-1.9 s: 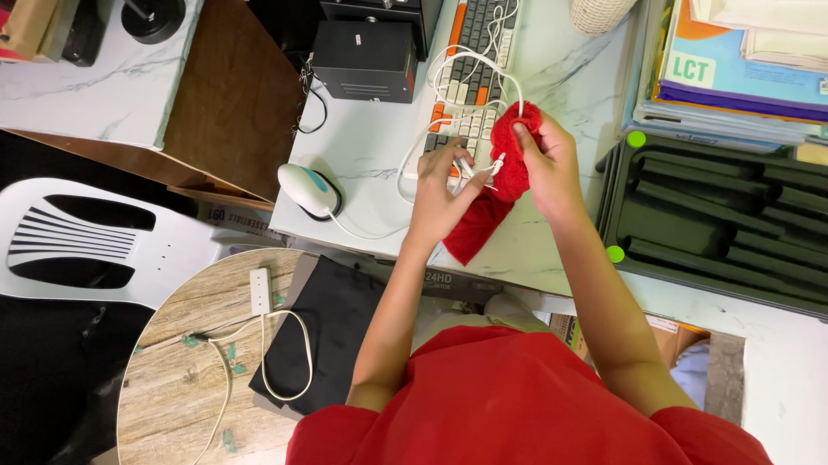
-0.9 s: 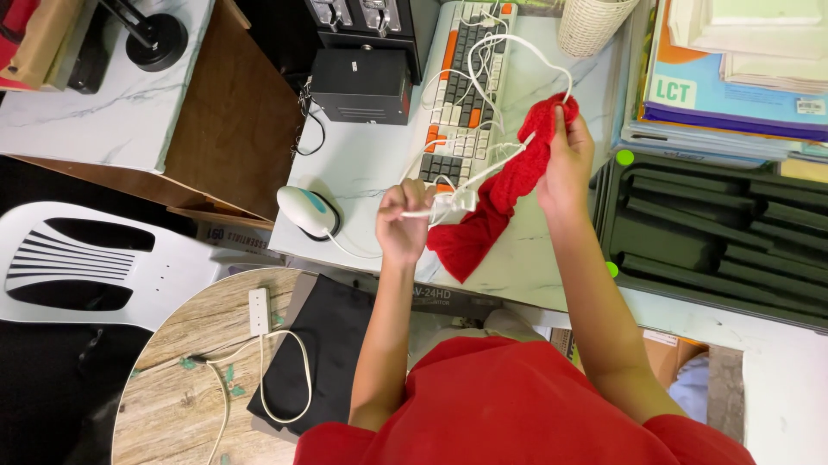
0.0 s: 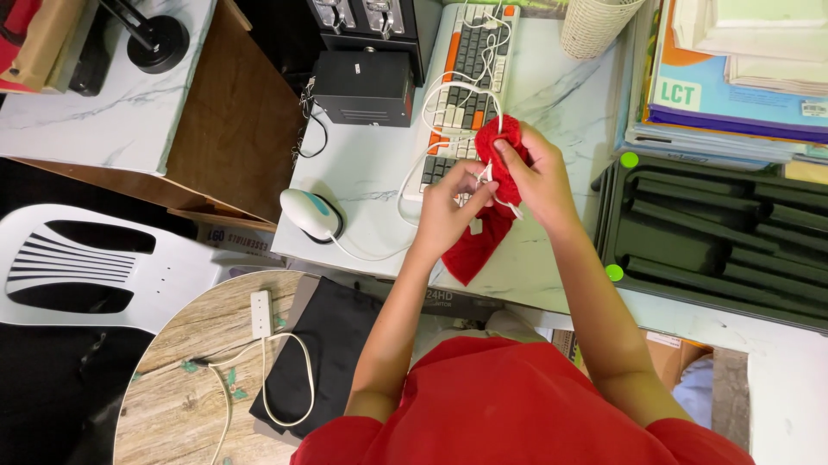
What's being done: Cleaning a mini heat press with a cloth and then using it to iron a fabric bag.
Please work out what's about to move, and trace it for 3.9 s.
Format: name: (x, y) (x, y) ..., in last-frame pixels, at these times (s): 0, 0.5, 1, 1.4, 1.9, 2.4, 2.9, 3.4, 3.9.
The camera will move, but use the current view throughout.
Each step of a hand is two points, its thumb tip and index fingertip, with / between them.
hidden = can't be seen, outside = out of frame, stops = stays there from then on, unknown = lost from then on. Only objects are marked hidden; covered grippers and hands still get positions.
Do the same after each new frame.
red cloth: (492, 200) (486, 207) (478, 223) (471, 235) (463, 239) (473, 238) (463, 235) (478, 225) (487, 225)
white power cord with plug: (485, 174) (459, 150) (451, 155) (415, 152) (421, 164) (422, 148) (419, 154) (444, 189) (432, 220)
left hand: (494, 188)/(485, 171) (473, 161)/(469, 150) (429, 125)/(441, 128) (381, 115)/(395, 116) (385, 125)/(398, 127) (373, 120)/(404, 106) (422, 149)/(450, 143) (457, 202)/(464, 195) (441, 220)/(450, 217)
right hand: (499, 143)/(495, 134) (482, 170)/(483, 150) (472, 195)/(466, 191) (480, 214)/(466, 213) (451, 222)/(449, 214) (485, 215)/(484, 203) (454, 219)/(458, 204) (469, 231)/(468, 212) (515, 206)/(514, 195)

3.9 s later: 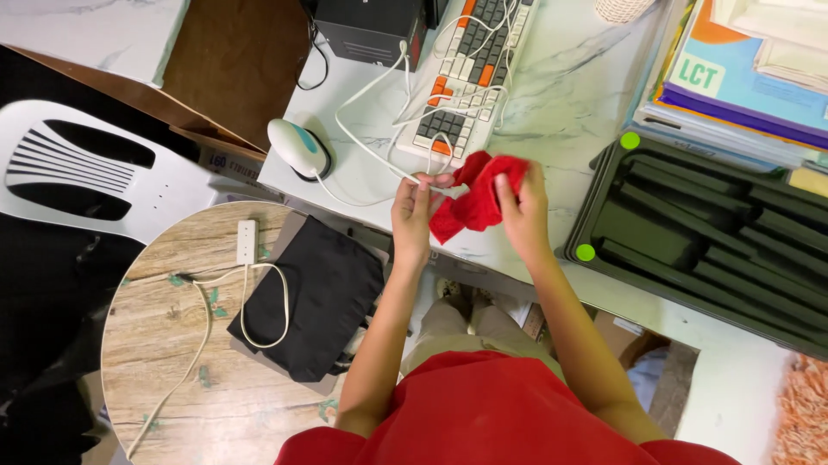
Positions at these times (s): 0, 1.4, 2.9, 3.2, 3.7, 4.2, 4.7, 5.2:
red cloth: (480, 196) (477, 200) (522, 163) stops
white power cord with plug: (414, 180) (433, 209) (257, 304) (241, 265) (246, 237) (237, 235) (235, 249) (238, 254)
left hand: (423, 181)/(433, 179) (404, 191)/(417, 178) (258, 304)/(233, 299) (245, 275)/(213, 266) (252, 261)/(225, 248) (237, 254)/(226, 249) (254, 256)/(223, 246) (256, 259)/(230, 249)
right hand: (500, 177)/(502, 166) (512, 210)/(511, 189) (257, 307)/(249, 299) (240, 264)/(238, 259) (243, 236)/(240, 233) (233, 233)/(228, 232) (229, 247)/(224, 246) (234, 255)/(226, 255)

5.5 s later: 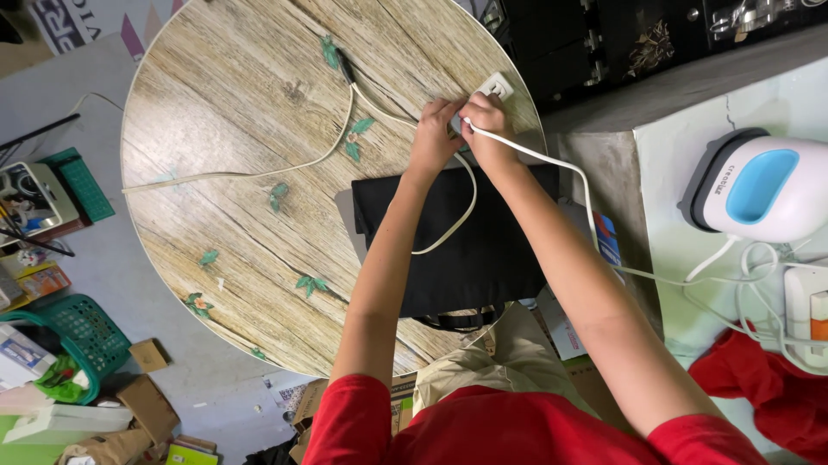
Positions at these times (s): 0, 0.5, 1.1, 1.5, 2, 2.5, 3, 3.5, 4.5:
white and blue mini heat press: (759, 186) (759, 186) (759, 186) (759, 186) (759, 186) (759, 186) (748, 175) (761, 149) (752, 147)
white power cord with plug: (463, 123) (456, 125) (454, 121) (457, 113) (456, 107) (500, 156) stops
white power strip: (481, 102) (474, 101) (470, 100) (471, 95) (471, 91) (527, 120) (553, 158) stops
left hand: (465, 135)/(464, 99) (456, 134)/(459, 98) (453, 134)/(451, 98) (458, 126)/(449, 105) (452, 121)/(449, 95) (496, 129)/(498, 100) (706, 215)/(739, 163) (740, 204)/(743, 139) (766, 210)/(747, 152)
right hand: (466, 120)/(463, 116) (459, 121)/(456, 117) (451, 120)/(450, 110) (467, 123)/(466, 108) (464, 129)/(463, 110) (697, 182)/(715, 148) (780, 219)/outside outside (810, 185)/outside

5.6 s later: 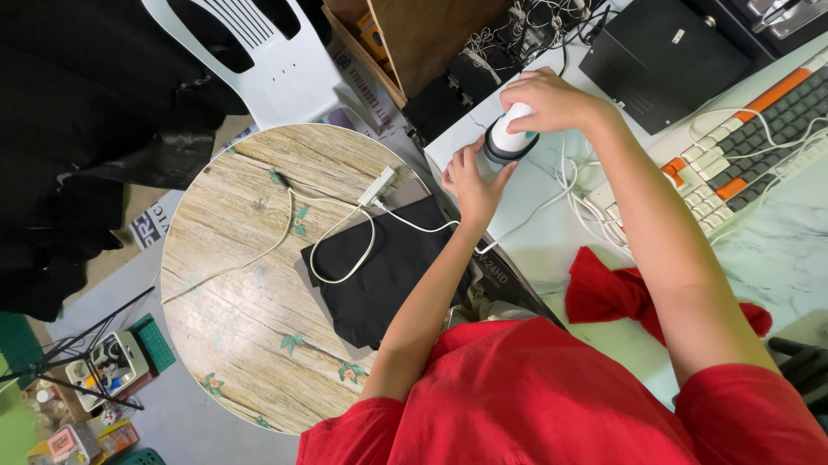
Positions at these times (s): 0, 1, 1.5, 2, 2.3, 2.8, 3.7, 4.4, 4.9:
white and blue mini heat press: (514, 132) (512, 134) (512, 134) (512, 134) (511, 134) (511, 135) (510, 135) (507, 137) (492, 154)
left hand: (517, 167)/(480, 137) (516, 173)/(481, 141) (516, 173)/(482, 141) (516, 173)/(481, 142) (516, 172)/(482, 141) (516, 174)/(481, 143) (515, 174)/(480, 141) (514, 175)/(481, 143) (508, 183)/(484, 151)
right hand: (513, 130)/(515, 117) (515, 131)/(519, 116) (513, 134)/(518, 117) (513, 134)/(518, 116) (513, 135)/(518, 117) (512, 135)/(517, 118) (511, 136)/(516, 117) (506, 144)/(510, 124) (496, 156)/(498, 139)

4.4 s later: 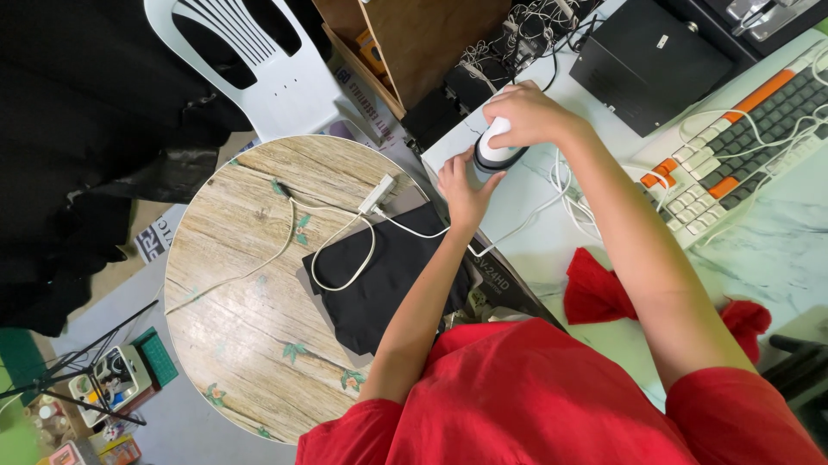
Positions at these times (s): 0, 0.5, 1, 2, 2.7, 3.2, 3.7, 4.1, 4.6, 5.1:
white and blue mini heat press: (499, 139) (486, 157) (498, 132) stops
black fabric bag: (376, 278) (376, 278) (376, 278) (341, 282) (300, 301) (282, 291) (282, 291) (282, 291) (314, 272) (331, 274)
gray cardboard sheet: (371, 273) (371, 273) (371, 273) (342, 275) (303, 287) (303, 287) (303, 287) (303, 287) (327, 265) (341, 271)
left hand: (505, 176)/(470, 147) (500, 184)/(473, 154) (393, 256)/(388, 250) (308, 309)/(303, 313) (309, 282)/(284, 273) (260, 252)/(259, 239) (317, 262)/(312, 251) (272, 249)/(262, 239) (279, 248)/(270, 235) (286, 262)/(253, 255)
right hand: (495, 146)/(498, 127) (485, 158)/(486, 141) (415, 288)/(403, 266) (414, 251)/(425, 225) (356, 251)/(350, 232) (347, 220)/(334, 203) (341, 243)/(328, 230) (329, 255)/(315, 239) (319, 239)/(308, 241) (324, 249)/(306, 231)

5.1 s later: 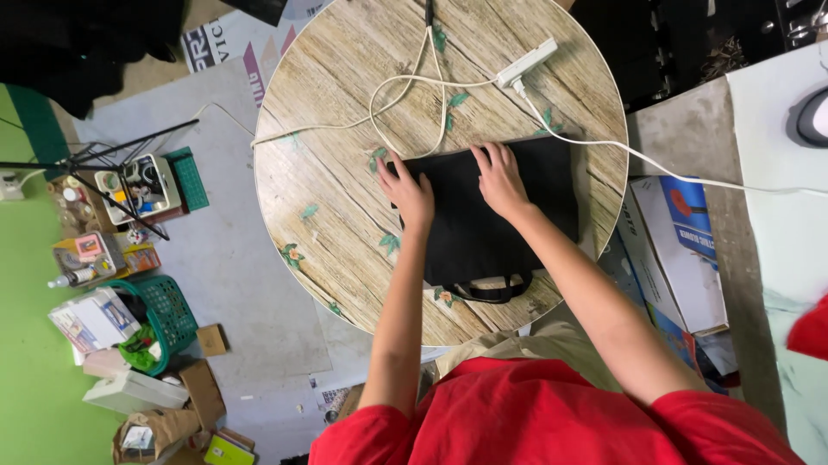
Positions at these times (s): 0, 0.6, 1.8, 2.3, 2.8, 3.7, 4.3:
red cloth: (811, 329) (811, 329) (823, 372) (822, 404) outside outside (769, 442)
white power cord with plug: (519, 87) (519, 87) outside outside stops
left hand: (423, 175)/(392, 151) (611, 311)/(628, 284) outside outside outside outside outside
right hand: (480, 178)/(473, 145) (648, 310)/(681, 281) outside outside outside outside outside

